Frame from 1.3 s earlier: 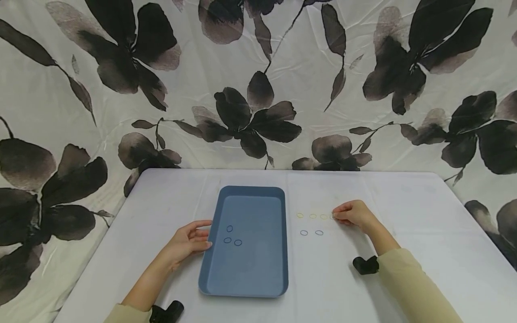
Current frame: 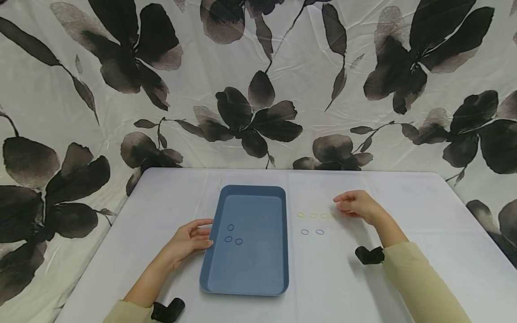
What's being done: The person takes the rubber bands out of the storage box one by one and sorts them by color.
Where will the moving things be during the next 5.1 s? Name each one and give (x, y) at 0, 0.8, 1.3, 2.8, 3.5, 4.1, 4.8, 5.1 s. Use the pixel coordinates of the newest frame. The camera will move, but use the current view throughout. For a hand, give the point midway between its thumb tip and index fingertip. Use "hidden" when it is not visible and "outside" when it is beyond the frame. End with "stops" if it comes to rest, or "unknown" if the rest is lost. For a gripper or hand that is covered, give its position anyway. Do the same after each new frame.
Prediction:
right hand: (326, 202) (317, 193) (307, 189) (258, 201) (240, 222) (234, 235) (234, 242) (235, 242)

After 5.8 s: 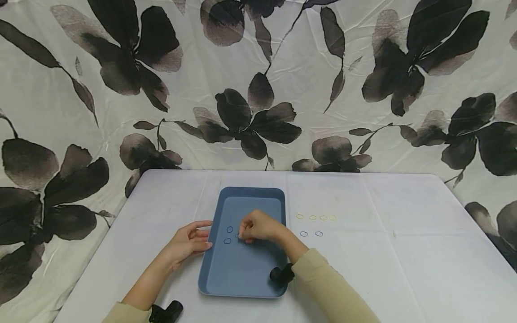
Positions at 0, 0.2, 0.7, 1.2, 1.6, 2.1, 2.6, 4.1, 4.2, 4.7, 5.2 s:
blue rubber band: (239, 237) (240, 234) (246, 225) (253, 219) (261, 220) (269, 219) (278, 216) (313, 220) (315, 221) (322, 223) (324, 227)
right hand: (234, 237) (234, 235) (239, 224) (248, 218) (256, 218) (264, 217) (272, 215) (305, 217) (308, 218) (315, 222) (317, 225)

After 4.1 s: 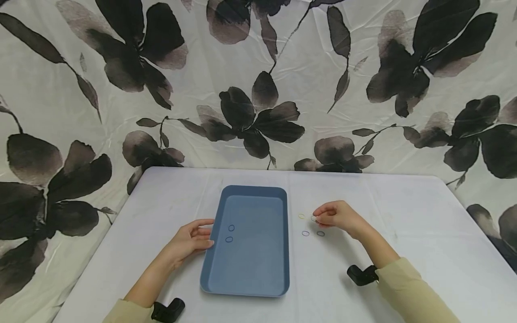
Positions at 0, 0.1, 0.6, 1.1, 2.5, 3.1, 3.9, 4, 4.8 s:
blue rubber band: (315, 220) (318, 221) (324, 223) (327, 227) (332, 234) stops
right hand: (308, 217) (310, 218) (317, 221) (319, 225) (323, 232) (325, 225) (299, 200) (294, 200) (252, 207)

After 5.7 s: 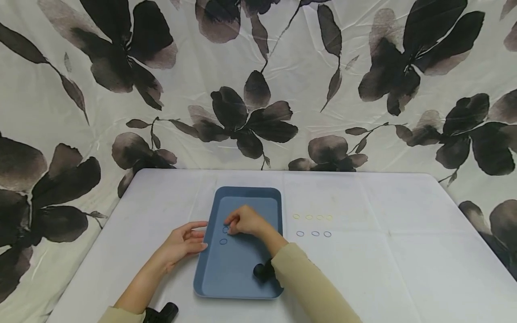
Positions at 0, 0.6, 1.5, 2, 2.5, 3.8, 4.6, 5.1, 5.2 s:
blue rubber band: (225, 230) (225, 230) (227, 230) (231, 224) (236, 221) (249, 213) (267, 213) (281, 213) (283, 213)
right hand: (221, 227) (219, 229) (221, 229) (226, 224) (230, 222) (242, 211) (260, 211) (274, 211) (277, 211)

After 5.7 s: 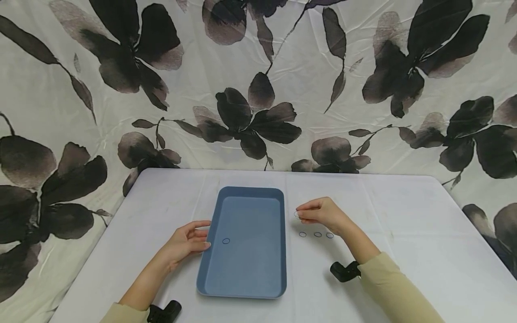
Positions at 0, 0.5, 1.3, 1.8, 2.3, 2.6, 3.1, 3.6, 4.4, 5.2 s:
blue rubber band: (296, 214) (306, 214) (325, 220) (332, 225) (339, 232) stops
right hand: (290, 212) (300, 212) (317, 220) (324, 224) (329, 229) (330, 230) (332, 231) (333, 229) (324, 214) (308, 202)

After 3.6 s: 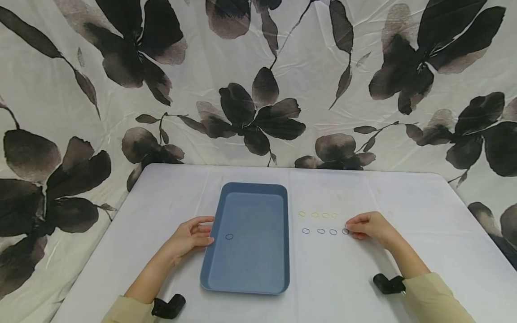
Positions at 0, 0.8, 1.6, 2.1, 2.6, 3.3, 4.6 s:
right hand: (337, 226) (327, 211) (311, 199) (297, 193) (280, 193) (252, 206) (224, 230)

